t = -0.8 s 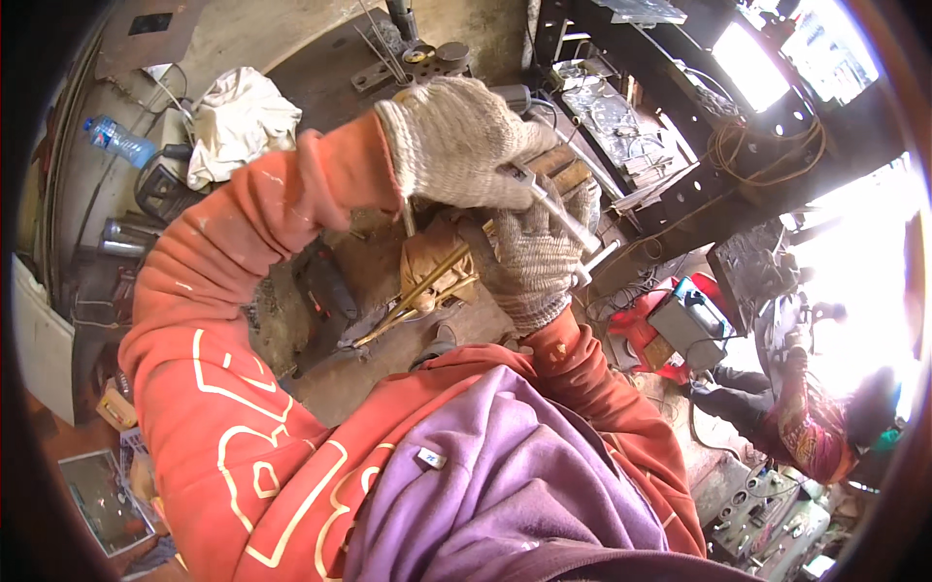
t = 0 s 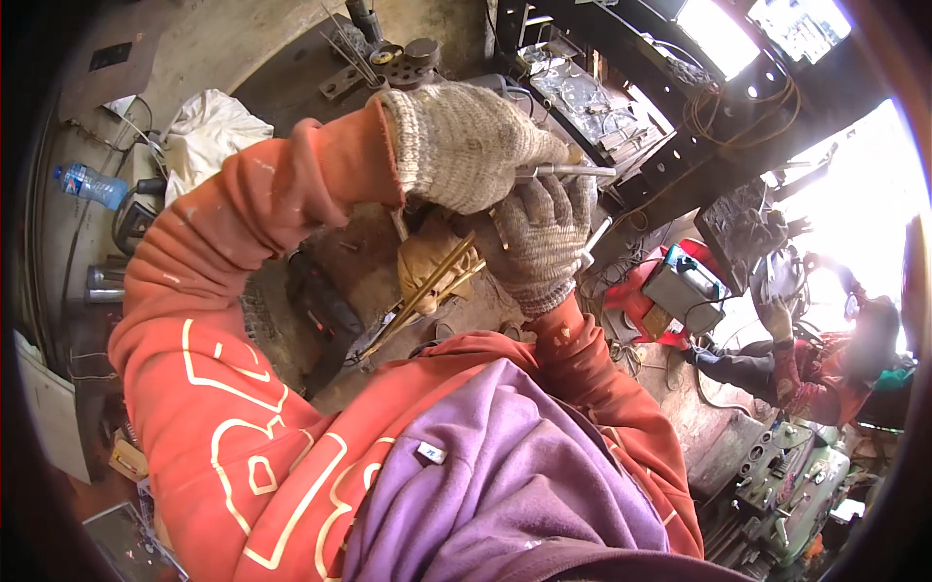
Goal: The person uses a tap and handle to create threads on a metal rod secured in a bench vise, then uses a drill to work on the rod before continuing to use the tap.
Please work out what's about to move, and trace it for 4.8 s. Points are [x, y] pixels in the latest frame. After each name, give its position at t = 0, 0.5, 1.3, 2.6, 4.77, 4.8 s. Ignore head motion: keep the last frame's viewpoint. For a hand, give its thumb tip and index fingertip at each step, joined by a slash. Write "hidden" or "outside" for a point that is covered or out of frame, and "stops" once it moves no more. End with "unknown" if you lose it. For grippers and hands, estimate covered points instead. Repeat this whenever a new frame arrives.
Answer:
left hand: [504, 157]/[553, 154] [512, 185]/[492, 160] [512, 142]/[533, 95] [523, 196]/[495, 150] [505, 152]/[549, 141] [504, 166]/[548, 158]
right hand: [475, 220]/[489, 182] [476, 224]/[484, 190] [467, 232]/[474, 195] [471, 225]/[482, 186] [466, 226]/[480, 196] [466, 226]/[479, 196]

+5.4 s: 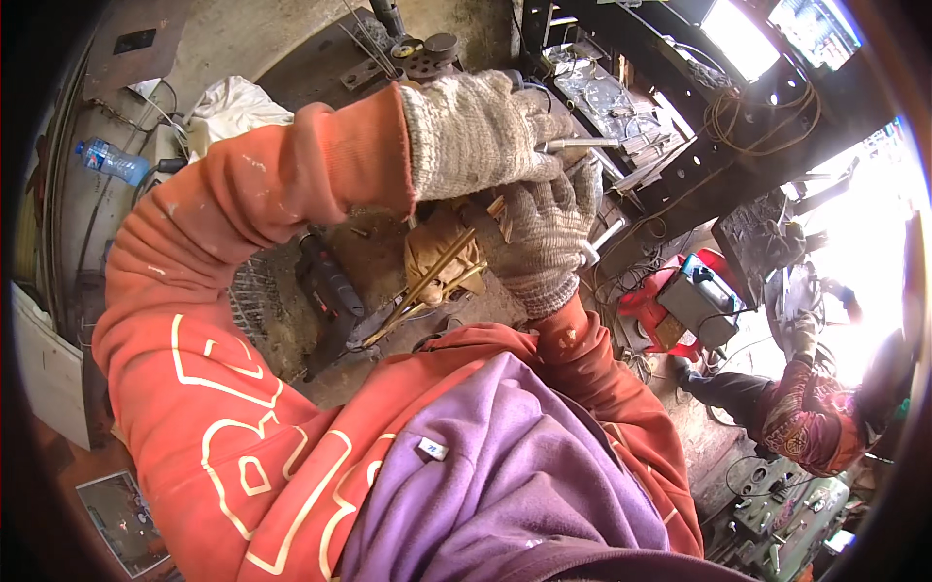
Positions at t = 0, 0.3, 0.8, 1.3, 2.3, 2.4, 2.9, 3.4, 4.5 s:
metal tap wrench with tap: [524, 147] [516, 156] [512, 150] [500, 158] [353, 207] [351, 219] [388, 242] stops
steel vise handle: [604, 237] [604, 237] [604, 237] [604, 237] [604, 237] [604, 237] [597, 240] [572, 271] [592, 279]
brass rod workpiece: hidden hidden hidden hidden hidden hidden [493, 195] [493, 198] [446, 294]
left hand: [503, 163]/[578, 163] [537, 165]/[555, 161] [495, 163]/[503, 127] [522, 158]/[511, 121] [364, 201]/[353, 196] [362, 219]/[350, 211] [483, 234]/[472, 217] [500, 223]/[493, 204] [455, 301]/[449, 291]
right hand: [481, 215]/[490, 178] [480, 209]/[497, 171] [468, 217]/[485, 188] [475, 223]/[488, 198] [473, 238]/[482, 217] [482, 239]/[494, 221] [592, 199]/[601, 189] [464, 362]/[455, 333] [467, 334]/[463, 290]

